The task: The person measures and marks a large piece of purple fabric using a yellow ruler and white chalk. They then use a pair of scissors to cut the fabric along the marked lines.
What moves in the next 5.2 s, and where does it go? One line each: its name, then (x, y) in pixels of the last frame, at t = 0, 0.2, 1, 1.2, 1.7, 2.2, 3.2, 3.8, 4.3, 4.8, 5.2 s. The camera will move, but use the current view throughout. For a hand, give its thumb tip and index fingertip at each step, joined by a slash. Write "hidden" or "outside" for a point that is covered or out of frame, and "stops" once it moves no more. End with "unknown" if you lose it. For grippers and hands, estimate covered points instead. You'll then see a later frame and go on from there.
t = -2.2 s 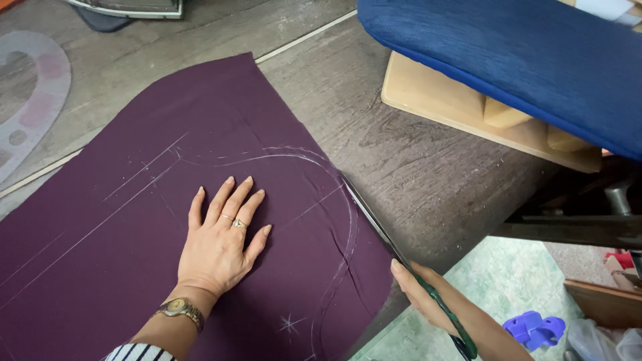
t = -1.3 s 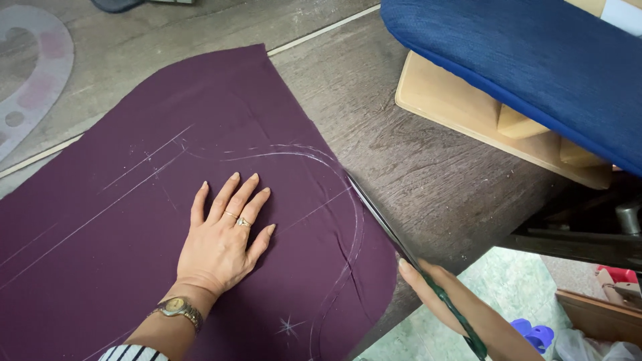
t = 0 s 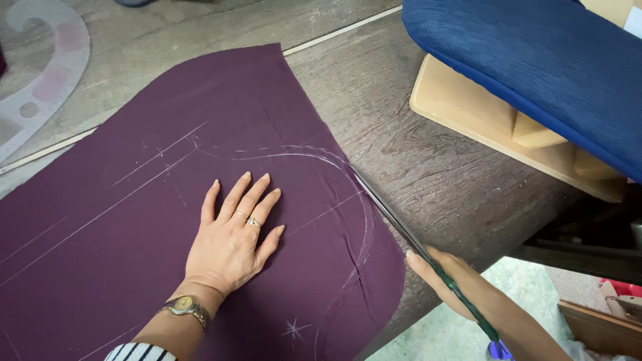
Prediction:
green-handled tailor's scissors: (420, 250) (422, 254) (421, 248) (421, 246) (429, 246) (437, 240) (431, 234) (441, 235) (428, 219) (431, 215) (432, 211)
right hand: (410, 255)/(396, 257) (414, 262)/(425, 259) (412, 255)/(417, 275) (413, 254)/(419, 276) (418, 250)/(424, 274) (428, 251)/(429, 258) (420, 241)/(427, 261) (427, 240)/(416, 255) (414, 226)/(418, 244) (416, 221)/(430, 235) (420, 221)/(445, 234)

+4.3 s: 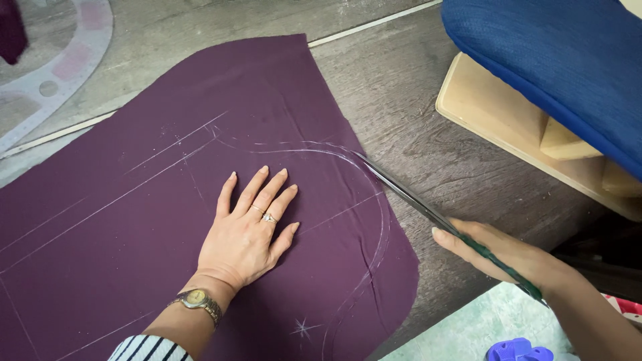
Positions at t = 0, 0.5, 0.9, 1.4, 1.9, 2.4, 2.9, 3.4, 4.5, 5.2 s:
green-handled tailor's scissors: (448, 227) (451, 222) (452, 218) (452, 217) (458, 209) (451, 195) (452, 188) (457, 180) (424, 152) (419, 148)
left hand: (296, 225)/(294, 186) (297, 225)/(294, 185) (297, 224)/(295, 185) (298, 223)/(296, 184) (278, 222)/(269, 183) (216, 216)/(175, 185) stops
right hand: (434, 233)/(435, 252) (436, 228)/(448, 244) (439, 228)/(464, 243) (440, 227)/(468, 240) (444, 215)/(440, 234) (437, 205)/(470, 214) (443, 202)/(474, 209) (474, 200)/(455, 181) (421, 168)/(440, 176) (418, 164)/(428, 173)

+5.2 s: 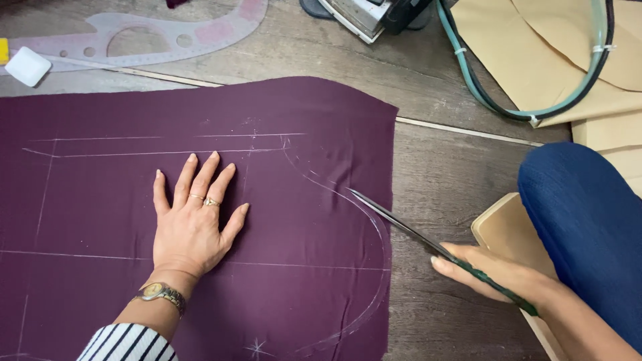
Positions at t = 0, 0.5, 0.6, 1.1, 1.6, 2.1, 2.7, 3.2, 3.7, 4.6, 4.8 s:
green-handled tailor's scissors: (440, 251) (426, 234) (425, 233) (428, 232) (410, 226) (403, 227) (402, 232) (392, 233) (390, 238) (360, 244) (354, 244)
right hand: (433, 264)/(436, 275) (419, 247)/(417, 239) (416, 246)/(411, 247) (418, 243)/(440, 256) (400, 239)/(398, 238) (393, 238)/(412, 255) (392, 240)/(411, 259) (381, 243)/(398, 261) (378, 245)/(393, 263) (343, 246)/(372, 262) (338, 247)/(346, 272)

